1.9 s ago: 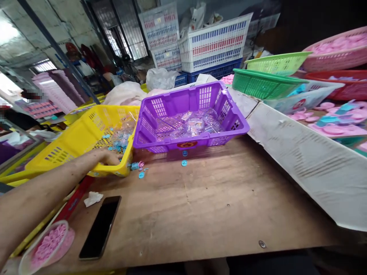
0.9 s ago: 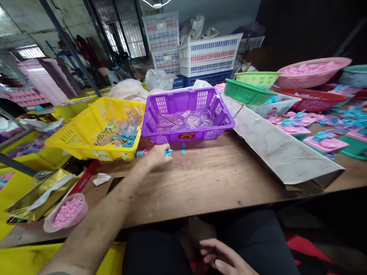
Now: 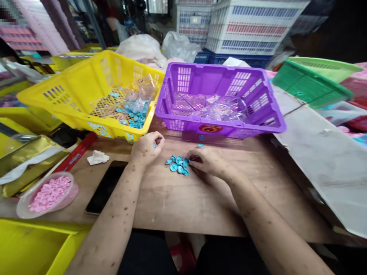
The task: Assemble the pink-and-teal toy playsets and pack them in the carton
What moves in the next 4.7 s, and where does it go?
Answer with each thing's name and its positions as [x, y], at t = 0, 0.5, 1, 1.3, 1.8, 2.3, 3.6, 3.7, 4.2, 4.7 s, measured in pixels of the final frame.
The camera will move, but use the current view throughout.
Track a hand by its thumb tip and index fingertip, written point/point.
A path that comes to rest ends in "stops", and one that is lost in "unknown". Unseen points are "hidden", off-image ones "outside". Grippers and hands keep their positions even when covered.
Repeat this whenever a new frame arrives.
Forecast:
teal plastic disc: [155, 144] [165, 156] [170, 159] [164, 148] [161, 144] [163, 146] [167, 156] stops
left hand: [162, 141]/[163, 142] [162, 153]/[167, 152] [173, 161]/[173, 160] [166, 151]/[168, 148] [163, 148]/[165, 144] [165, 149]/[166, 146] [169, 153]/[168, 152] [169, 153]/[168, 153] [170, 157]/[166, 155] [173, 160]/[174, 157]
right hand: [191, 163]/[186, 162] [203, 146]/[202, 143] [204, 142]/[202, 140] [202, 145]/[198, 142] [203, 145]/[199, 143] [199, 148]/[200, 139] [180, 162]/[172, 157] [177, 165]/[169, 160] [179, 160]/[174, 162] [186, 162]/[180, 162]

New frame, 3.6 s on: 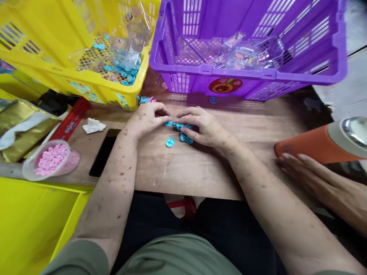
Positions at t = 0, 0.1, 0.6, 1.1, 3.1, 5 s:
teal plastic disc: hidden hidden hidden hidden [207, 102] [206, 110]
left hand: [170, 119]/[170, 119] [170, 120]/[169, 119] [172, 124]/[167, 122] [175, 127]/[176, 125] [184, 127]/[184, 126] unknown
right hand: [182, 129]/[174, 124] [179, 133]/[171, 127] [182, 127]/[176, 129] [190, 129]/[184, 129] [208, 106]/[209, 101] [207, 109]/[209, 107]

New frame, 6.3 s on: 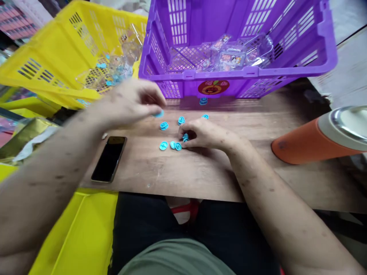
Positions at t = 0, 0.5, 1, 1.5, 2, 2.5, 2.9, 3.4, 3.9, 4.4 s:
teal plastic disc: [159, 114] [172, 149] [155, 140] [164, 147] [166, 149] [166, 149] stops
teal plastic disc: [185, 137] [192, 137] [182, 125] [173, 131] [171, 133] [170, 135] stops
left hand: [163, 106]/[163, 106] [175, 152]/[180, 148] [156, 137]/[161, 138] [165, 150]/[168, 144] [165, 150]/[169, 146] [167, 149]/[169, 145] [169, 151]/[169, 146] [170, 151]/[170, 145] [171, 153]/[172, 147] [168, 152]/[172, 150]
right hand: [183, 145]/[181, 143] [190, 143]/[187, 141] [177, 133]/[178, 126] [171, 130]/[173, 131] [169, 131]/[173, 132] [168, 133]/[172, 135] [168, 136]/[171, 136] [168, 138]/[171, 139] [166, 131]/[168, 128] [191, 118]/[189, 117]

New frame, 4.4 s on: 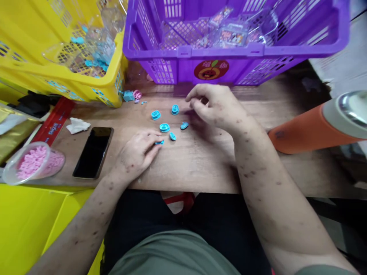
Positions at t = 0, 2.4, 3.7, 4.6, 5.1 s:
teal plastic disc: [160, 142] [152, 129] hidden hidden hidden
handful of teal discs: hidden outside [148, 150] stops
left hand: [159, 144]/[164, 141] [103, 1]/[88, 25] [137, 156]/[142, 149] [123, 158]/[132, 152] [125, 159]/[132, 153]
right hand: [186, 104]/[183, 103] [188, 118]/[185, 115] [168, 153]/[166, 149] [140, 169]/[136, 166] [148, 159]/[149, 161]

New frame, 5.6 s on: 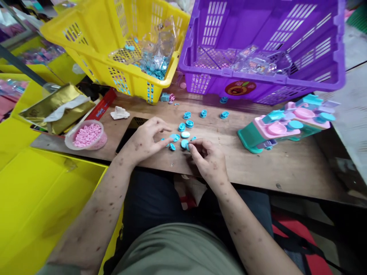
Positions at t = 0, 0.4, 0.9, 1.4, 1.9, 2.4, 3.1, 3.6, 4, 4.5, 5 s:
left hand: [173, 140]/[173, 133] [170, 129]/[173, 129] [166, 155]/[171, 156] [167, 152]/[174, 146] [164, 121]/[166, 118] [168, 126]/[173, 126] [172, 128]/[175, 130] [188, 135]/[190, 135] [203, 134]/[203, 134] [186, 142]/[186, 143] [193, 138]/[194, 137]
right hand: [189, 145]/[187, 145] [191, 142]/[190, 142] [177, 133]/[174, 134] [178, 134]/[175, 135] [179, 137]/[175, 140] [180, 135]/[175, 136] [198, 144]/[190, 139] [212, 148]/[209, 144] [226, 148]/[223, 142] [203, 138]/[198, 136] [209, 138]/[203, 133]

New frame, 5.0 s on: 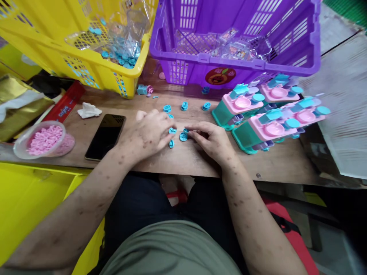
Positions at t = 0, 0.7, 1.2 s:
left hand: [173, 134]/[174, 132] [164, 123]/[169, 118] [173, 124]/[171, 124]
right hand: [189, 133]/[184, 128] [184, 139]/[180, 136] [184, 138]/[179, 137]

